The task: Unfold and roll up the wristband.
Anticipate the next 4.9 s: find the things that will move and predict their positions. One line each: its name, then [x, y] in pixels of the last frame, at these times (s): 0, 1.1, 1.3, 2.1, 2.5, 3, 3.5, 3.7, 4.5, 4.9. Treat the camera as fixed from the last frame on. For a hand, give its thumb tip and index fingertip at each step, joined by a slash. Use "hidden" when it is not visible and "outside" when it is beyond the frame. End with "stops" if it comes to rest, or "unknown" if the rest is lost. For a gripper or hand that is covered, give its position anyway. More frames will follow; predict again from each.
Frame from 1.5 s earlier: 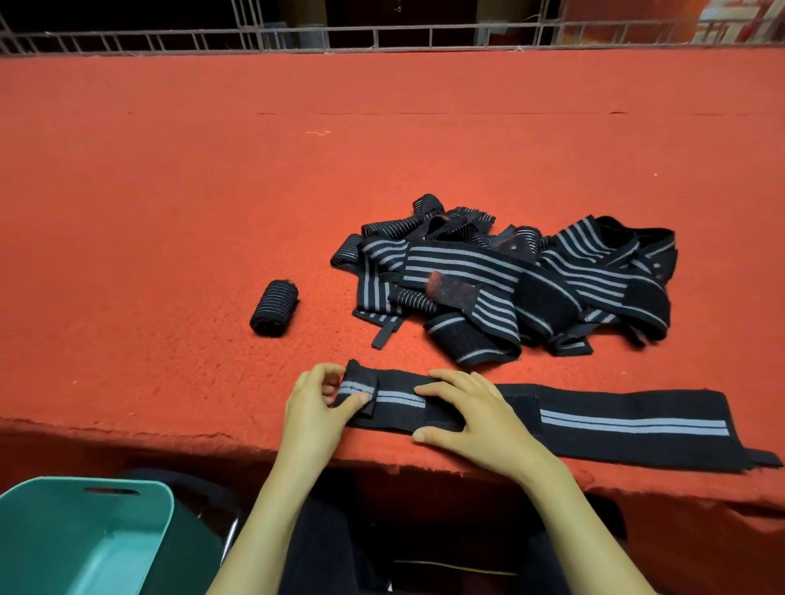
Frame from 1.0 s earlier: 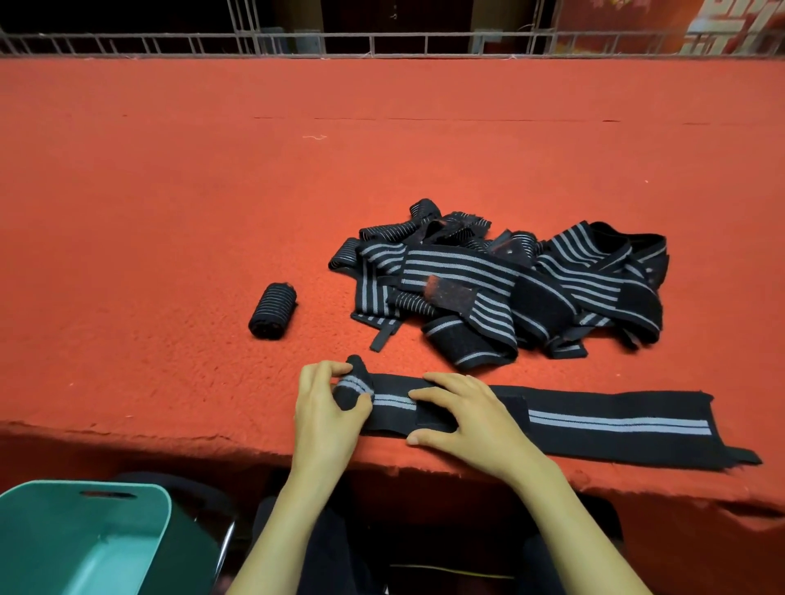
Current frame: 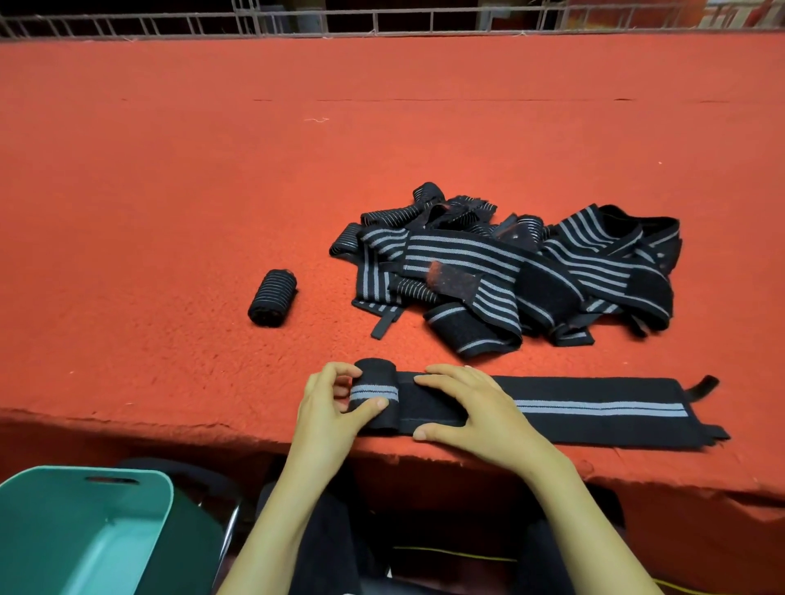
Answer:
black wristband with two grey stripes: [527, 407] [568, 410] [570, 411] [490, 401] [494, 404] [485, 401] [455, 399] [408, 391] [439, 386] [448, 389]
left hand: [382, 401]/[367, 377] [448, 398]/[447, 369] [464, 402]/[435, 363] [388, 385]/[378, 349] [461, 390]/[458, 371] [454, 401]/[429, 359] [428, 389]/[407, 349] [380, 383]/[364, 346] [460, 412]/[453, 357] [440, 384]/[444, 365]
right hand: [415, 432]/[412, 376] [463, 440]/[469, 353] [457, 441]/[462, 358] [408, 429]/[413, 360] [455, 438]/[460, 365] [456, 439]/[463, 345] [437, 443]/[437, 351] [421, 425]/[424, 359] [465, 432]/[466, 363] [477, 435]/[478, 367]

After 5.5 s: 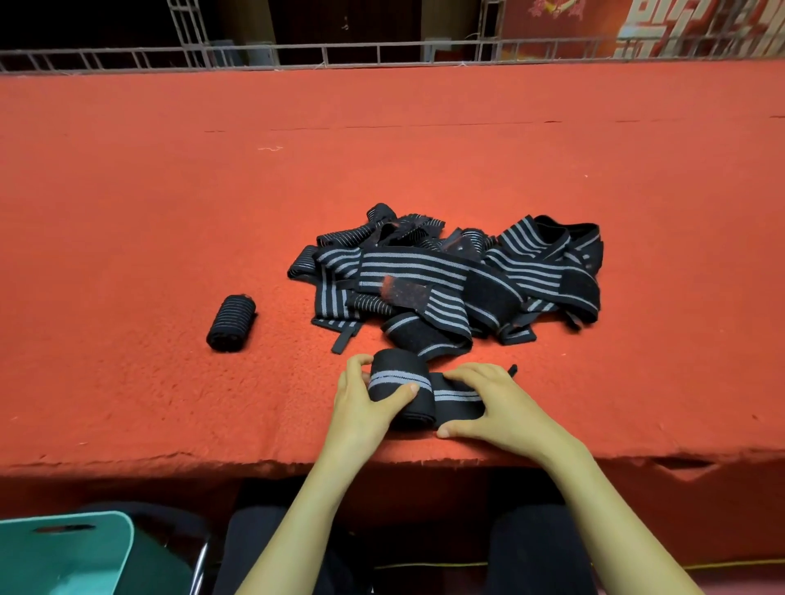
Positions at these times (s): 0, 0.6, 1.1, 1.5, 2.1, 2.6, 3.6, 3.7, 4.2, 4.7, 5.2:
black wristband with two grey stripes: [405, 385] [370, 377] [399, 378] [332, 376] [401, 383] [405, 389] [458, 385] [458, 383] [465, 388] [627, 308] [658, 273]
left hand: [416, 385]/[383, 357] [395, 386]/[360, 337] [412, 399]/[385, 337] [341, 383]/[306, 355] [410, 383]/[417, 369] [411, 400]/[388, 367] [455, 417]/[453, 362] [457, 418]/[451, 361] [465, 415]/[458, 358] [618, 315]/[594, 295] [653, 274]/[614, 256]
right hand: [435, 429]/[440, 368] [405, 427]/[413, 373] [428, 420]/[426, 366] [403, 432]/[396, 399] [430, 412]/[421, 389] [419, 380]/[426, 373] [467, 418]/[466, 358] [466, 418]/[466, 364] [472, 410]/[477, 366] [642, 304]/[640, 301] [652, 263]/[649, 280]

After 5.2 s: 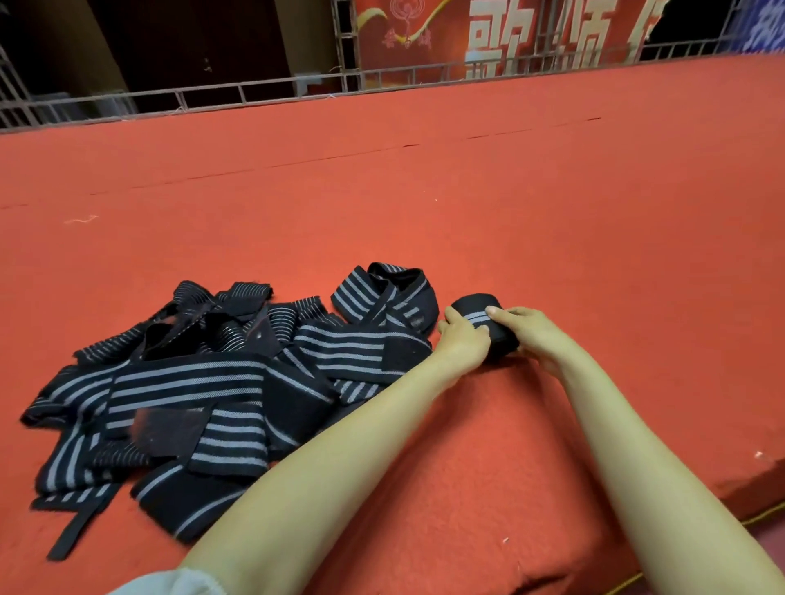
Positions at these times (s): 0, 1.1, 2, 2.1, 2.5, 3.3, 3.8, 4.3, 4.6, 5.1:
black wristband with two grey stripes: [486, 321] [457, 336] [464, 335] stops
black wristband with four grey stripes: [211, 472] [211, 472] [211, 472] [211, 472] [204, 486] [139, 520] outside outside outside outside
left hand: [482, 322]/[446, 304] [409, 369]/[402, 338] [189, 449]/[192, 413] [183, 452]/[190, 423] [149, 449]/[142, 436] [46, 473]/[49, 479] outside outside outside outside
right hand: [482, 307]/[485, 324] [443, 345]/[433, 327] [240, 393]/[241, 340] [223, 382]/[221, 337] [203, 438]/[201, 404] [142, 452]/[182, 456] [101, 579]/[133, 545] [200, 567]/[202, 523] [208, 533]/[219, 517] [188, 534]/[215, 509]

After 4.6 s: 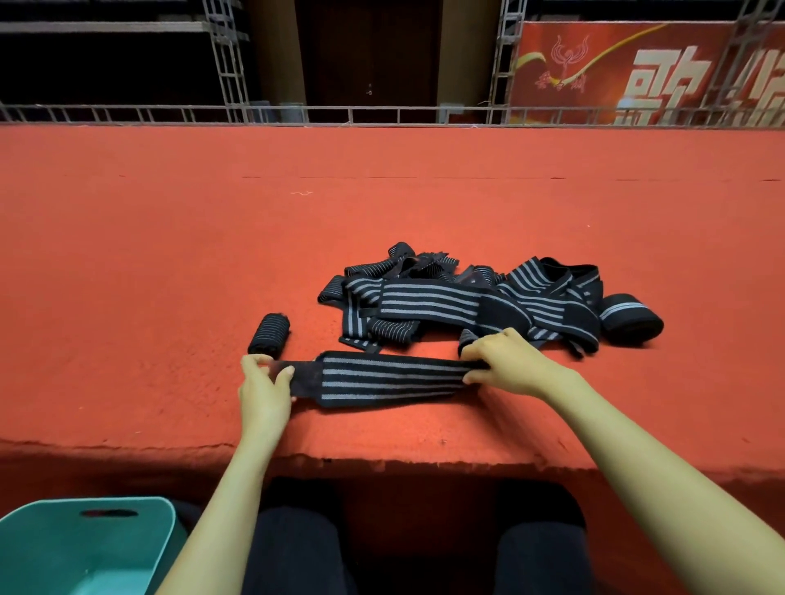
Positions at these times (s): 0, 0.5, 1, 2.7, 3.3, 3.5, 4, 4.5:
black wristband with four grey stripes: [399, 379] [407, 388] [426, 383] [460, 410] [463, 408] [468, 412] [470, 414] [462, 417]
left hand: [285, 368]/[273, 360] [290, 397]/[289, 375] [381, 395]/[370, 373] [413, 421]/[391, 383] [412, 416]/[389, 377] [416, 414]/[395, 376] [424, 416]/[422, 389] [442, 369]/[445, 357]
right hand: [461, 372]/[468, 366] [450, 369]/[458, 366] [483, 343]/[467, 343] [515, 374]/[524, 393] [574, 362]/[578, 354] [613, 394]/[610, 379] [599, 407]/[596, 411] [487, 376]/[487, 359]

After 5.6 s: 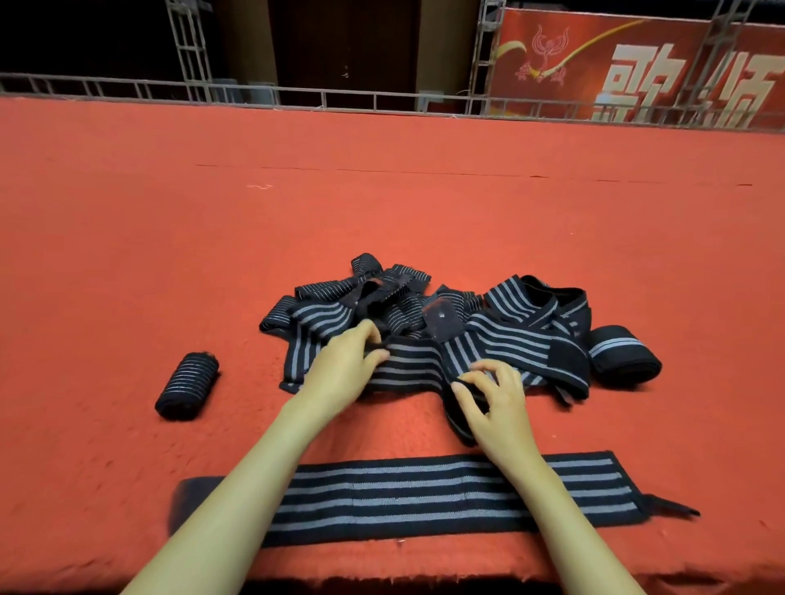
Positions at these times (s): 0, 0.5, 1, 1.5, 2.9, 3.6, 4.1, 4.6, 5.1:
four-striped wristband with black velcro patch: [411, 366] [452, 387] [450, 405] [413, 409] [361, 401] [452, 454] [466, 473] [427, 423] [410, 472]
left hand: [388, 347]/[378, 343] [428, 327]/[430, 327] [427, 339]/[425, 343] [383, 363]/[380, 380] [351, 349]/[332, 342] [425, 484]/[405, 415] outside/[421, 548] [280, 438]/[287, 435] [256, 472]/[232, 430]
right hand: [453, 385]/[453, 385] [458, 346]/[460, 336] [453, 338]/[448, 302] [426, 354]/[416, 325] [406, 413]/[381, 366] [473, 342]/[464, 341] [471, 379]/[464, 374] [527, 374]/[515, 365] [494, 445]/[504, 421]

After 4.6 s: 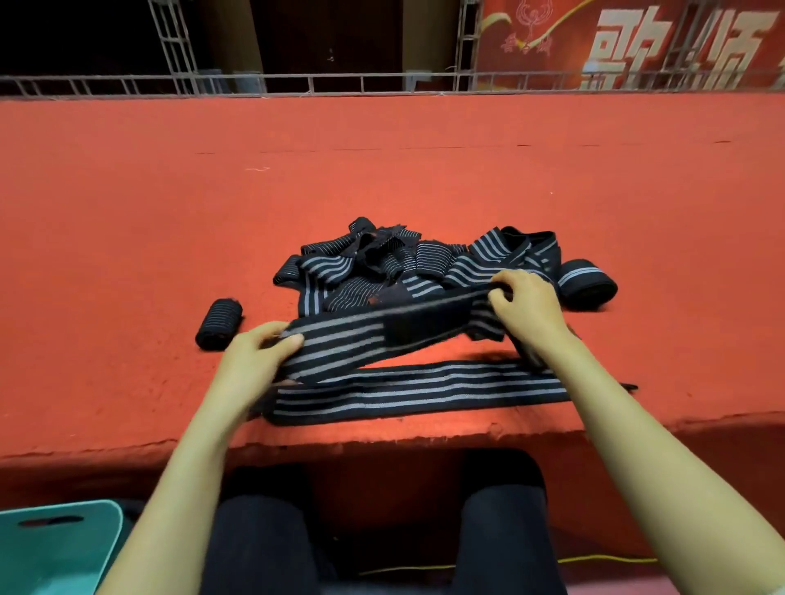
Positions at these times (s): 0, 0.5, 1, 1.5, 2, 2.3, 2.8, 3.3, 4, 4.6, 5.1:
black wristband with four grey stripes: [423, 390] [423, 390] [423, 390] [423, 390] [423, 390] [423, 390] [423, 390] [423, 390] [423, 390] [387, 372] [449, 375]
four-striped wristband with black velcro patch: [417, 324] [408, 371] [417, 374] [416, 378] [400, 382] [396, 385] [409, 383] [416, 383] [414, 386] [417, 380] [440, 378]
left hand: [304, 338]/[309, 336] [285, 375]/[264, 345] [287, 374]/[281, 350] [295, 372]/[289, 348] [270, 381]/[260, 361] [262, 384]/[252, 363] [269, 389]/[248, 364] [236, 393]/[219, 385] [235, 389]/[225, 414] [278, 377]/[277, 362] [287, 391]/[288, 368]
right hand: [497, 287]/[488, 283] [476, 352]/[485, 336] [493, 344]/[531, 328] [415, 385]/[417, 357] [394, 408]/[393, 361] [388, 415]/[389, 365] [347, 400]/[355, 367] [286, 419]/[281, 382] [286, 422]/[280, 384] [287, 421]/[284, 388] [356, 403]/[348, 375]

